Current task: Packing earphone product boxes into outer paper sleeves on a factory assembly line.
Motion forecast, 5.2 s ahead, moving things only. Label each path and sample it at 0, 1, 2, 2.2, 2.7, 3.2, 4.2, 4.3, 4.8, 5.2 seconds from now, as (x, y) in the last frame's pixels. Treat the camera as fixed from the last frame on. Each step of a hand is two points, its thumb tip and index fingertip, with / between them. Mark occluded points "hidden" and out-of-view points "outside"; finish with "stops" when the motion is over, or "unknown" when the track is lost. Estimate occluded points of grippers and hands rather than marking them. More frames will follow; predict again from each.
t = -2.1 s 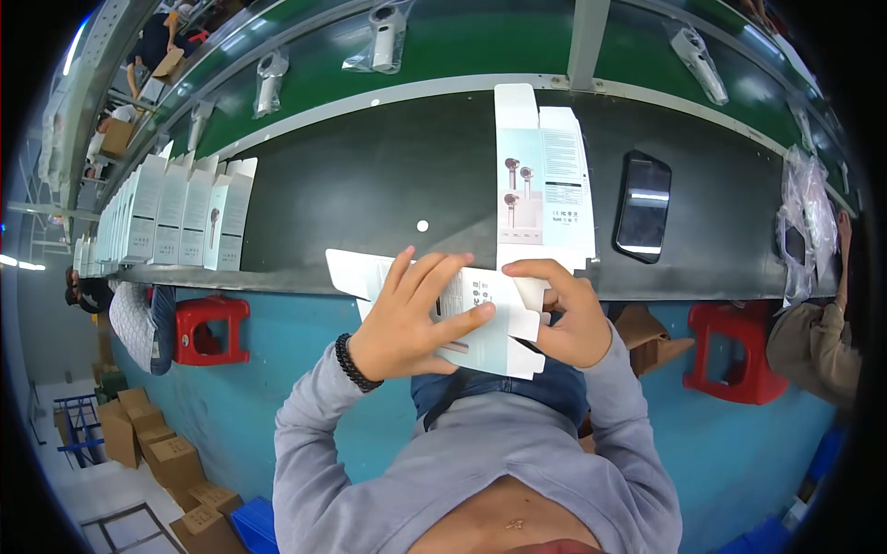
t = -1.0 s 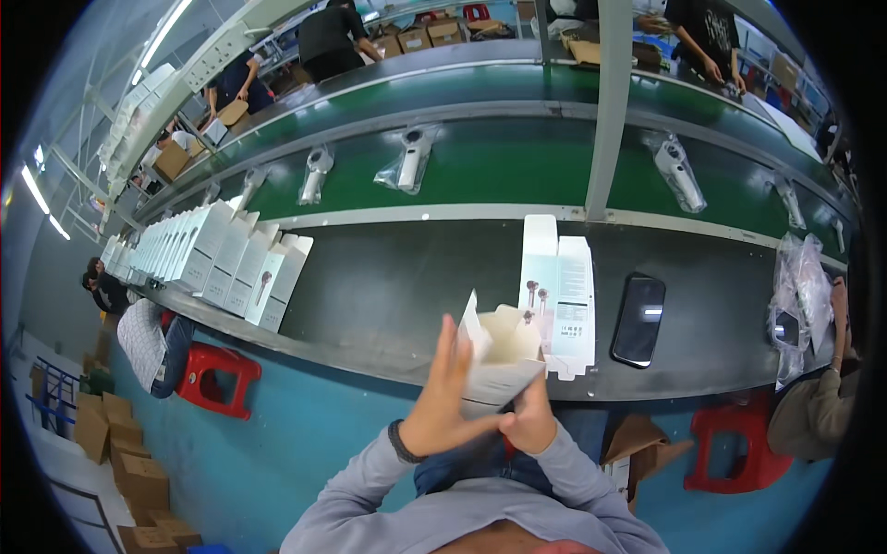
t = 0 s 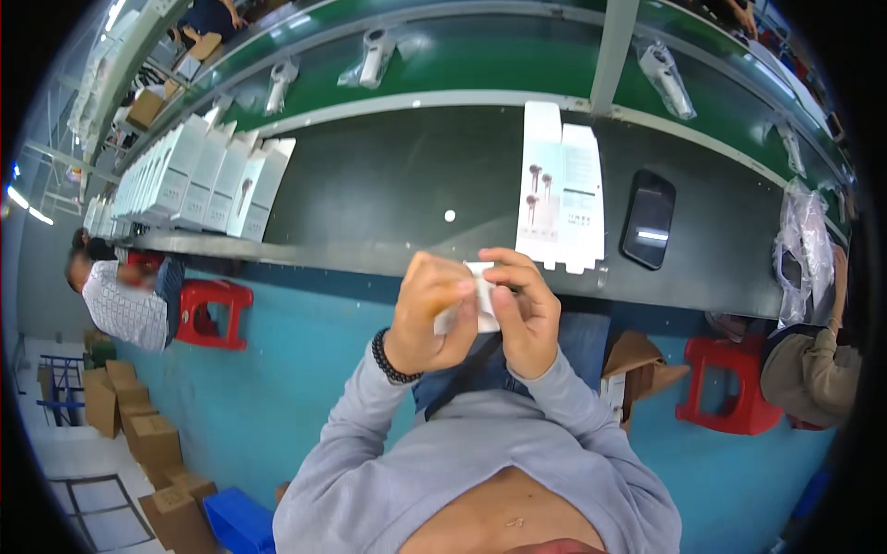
white and teal product box: (474, 298) (324, 235) (238, 186) stops
white and teal product box: (560, 191) (560, 191) (454, 285) (442, 284) (461, 297) (454, 261) (509, 295) (506, 292) (500, 298) (481, 299)
left hand: (467, 306)/(473, 281) (273, 266)/(239, 216) (465, 338)/(439, 288) (450, 343)/(480, 295) (444, 309)/(422, 237) (481, 324)/(446, 225) (496, 301)/(501, 274) (498, 300)/(498, 268) (503, 306)/(515, 281) (487, 304)/(503, 269)
right hand: (497, 293)/(489, 280) (462, 304)/(482, 213) (514, 315)/(514, 295) (523, 299)/(525, 255) (488, 340)/(494, 273) (535, 294)/(532, 233) (533, 311)/(532, 268) (531, 306)/(536, 261) (523, 303)/(522, 286) (505, 317)/(496, 291)

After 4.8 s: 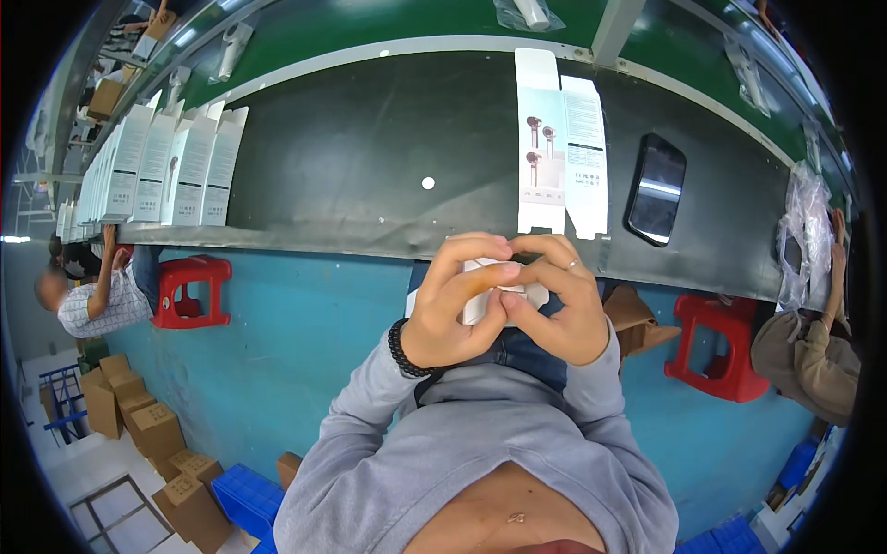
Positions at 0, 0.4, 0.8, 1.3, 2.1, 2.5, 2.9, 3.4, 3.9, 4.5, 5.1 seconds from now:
white and teal product box: (496, 288) (473, 291) (453, 286) (444, 291) (224, 173) (159, 172) stops
white and teal product box: (560, 147) (560, 147) (560, 147) (560, 147) (560, 147) (554, 142) (542, 167) (452, 292) (468, 277) (526, 283) (506, 285)
left hand: (498, 291)/(515, 271) (479, 288)/(499, 250) (449, 282)/(481, 247) (502, 367)/(463, 276) (171, 268)/(129, 244) (160, 205)/(126, 240) (416, 284)/(344, 217) (441, 320)/(482, 295) (443, 342)/(460, 237) (528, 370)/(516, 279) (498, 293)/(499, 271)
right hand: (521, 287)/(520, 268) (499, 299)/(488, 269) (502, 286)/(485, 248) (469, 289)/(466, 254) (502, 268)/(538, 179) (530, 270)/(539, 206) (560, 287)/(564, 276) (546, 293)/(551, 268) (493, 313)/(482, 280) (529, 323)/(542, 224) (532, 311)/(542, 258)

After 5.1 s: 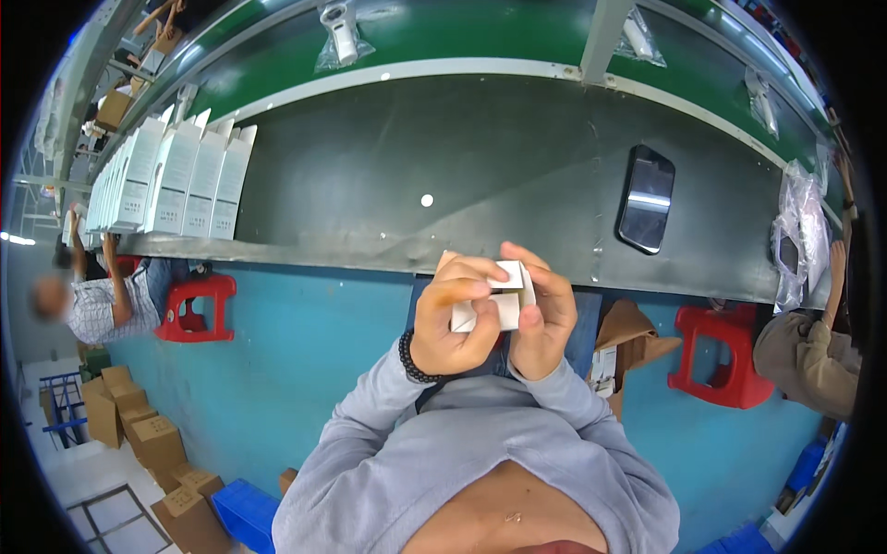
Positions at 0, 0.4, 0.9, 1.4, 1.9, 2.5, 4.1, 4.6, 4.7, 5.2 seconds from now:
white and teal product box: (492, 295) (464, 305) (437, 306) (131, 179) (143, 181) stops
stack of flat product boxes: hidden hidden hidden hidden hidden hidden hidden outside (313, 45) (521, 154)
left hand: (485, 303)/(480, 279) (516, 383)/(469, 316) (417, 344)/(353, 243) (135, 219)/(115, 229) (104, 125)/(64, 141) unknown
right hand: (515, 318)/(525, 268) (482, 304)/(499, 288) (440, 351)/(464, 256) (472, 274)/(483, 203) (488, 76)/outside unknown

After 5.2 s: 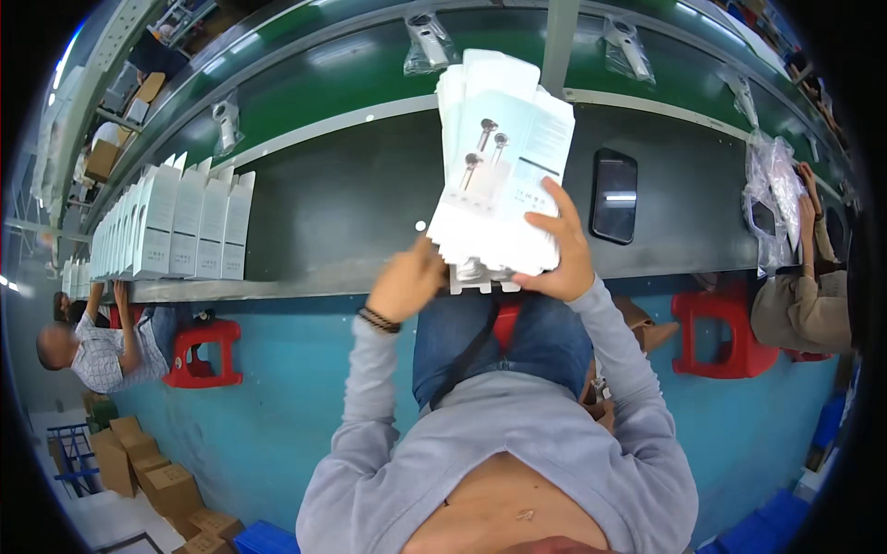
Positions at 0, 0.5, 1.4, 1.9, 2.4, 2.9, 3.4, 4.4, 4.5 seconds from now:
stack of flat product boxes: (502, 173) (486, 180) (519, 179) stops
white and teal product box: (499, 166) (473, 203) (425, 190) (435, 288) (421, 347) (397, 326) (403, 297) (408, 309) (409, 306)
left hand: (436, 260)/(432, 226) (405, 178)/(433, 163) (367, 182)/(308, 164) (376, 304)/(265, 331) (432, 384)/(450, 323) (405, 356)/(349, 292) (399, 320)/(306, 288) (410, 315)/(360, 286) (408, 312)/(361, 280)
right hand: (515, 277)/(530, 216) (598, 163)/(565, 145) (582, 310)/(586, 268) (508, 307)/(496, 319) (474, 355)/(477, 357) (463, 364)/(438, 304) (423, 349)/(421, 303) (441, 302)/(431, 273) (445, 300)/(433, 273)

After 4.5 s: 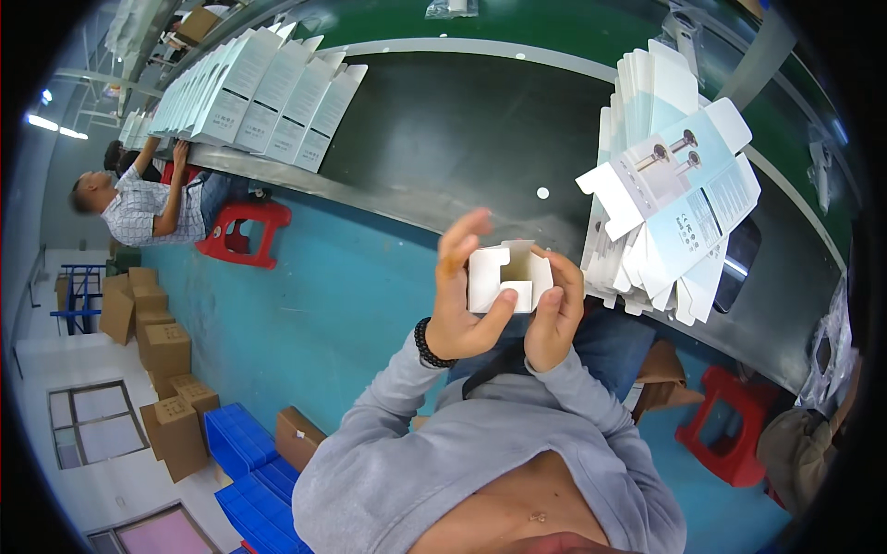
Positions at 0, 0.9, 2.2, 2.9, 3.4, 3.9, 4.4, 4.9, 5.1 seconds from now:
white and teal product box: (507, 280) (488, 289) (349, 124) stops
white and teal product box: (671, 186) (671, 186) (654, 209) (515, 320) (483, 282) (453, 270) (502, 292) (518, 288) (500, 295)
left hand: (503, 285)/(476, 233) (528, 359)/(502, 265) (513, 270)/(434, 185) (511, 379)/(556, 301) (480, 301)/(449, 222) (457, 324)/(448, 226) (506, 320)/(506, 261) (504, 290)/(493, 255) (503, 305)/(487, 274)
right hand: (551, 292)/(546, 254) (499, 292)/(509, 245) (606, 302)/(631, 256) (565, 328)/(554, 309) (500, 317)/(503, 287) (523, 306)/(527, 244) (495, 327)/(528, 254) (543, 297)/(538, 250) (518, 298)/(516, 258)

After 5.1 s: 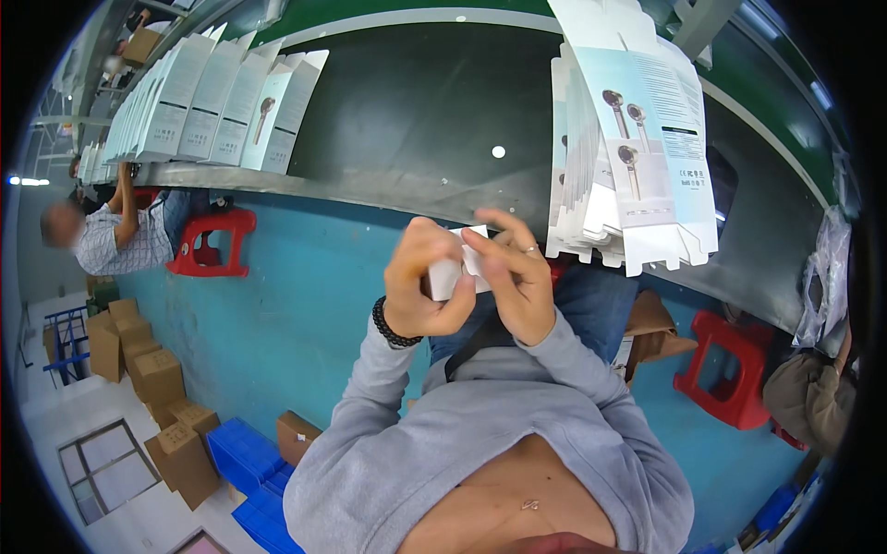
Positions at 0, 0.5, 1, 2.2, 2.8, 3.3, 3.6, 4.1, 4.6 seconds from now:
white and teal product box: (460, 263) (447, 265) (318, 205) (256, 108) stops
white and teal product box: (644, 134) (644, 134) (644, 134) (639, 158) (452, 288) (425, 254) (486, 243) (432, 252) (435, 264)
left hand: (469, 274)/(442, 241) (496, 326)/(431, 229) (276, 256)/(196, 213) (508, 262)/(367, 176) (456, 307)/(437, 253) (423, 325)/(429, 190) (500, 329)/(457, 228) (444, 273)/(389, 218) (472, 313)/(384, 251)
right hand: (484, 264)/(476, 222) (467, 265)/(474, 205) (439, 315)/(443, 252) (649, 365)/(669, 305) (507, 351)/(489, 250) (478, 301)/(472, 255) (478, 287)/(505, 200) (447, 280)/(453, 219) (457, 268)/(450, 243)

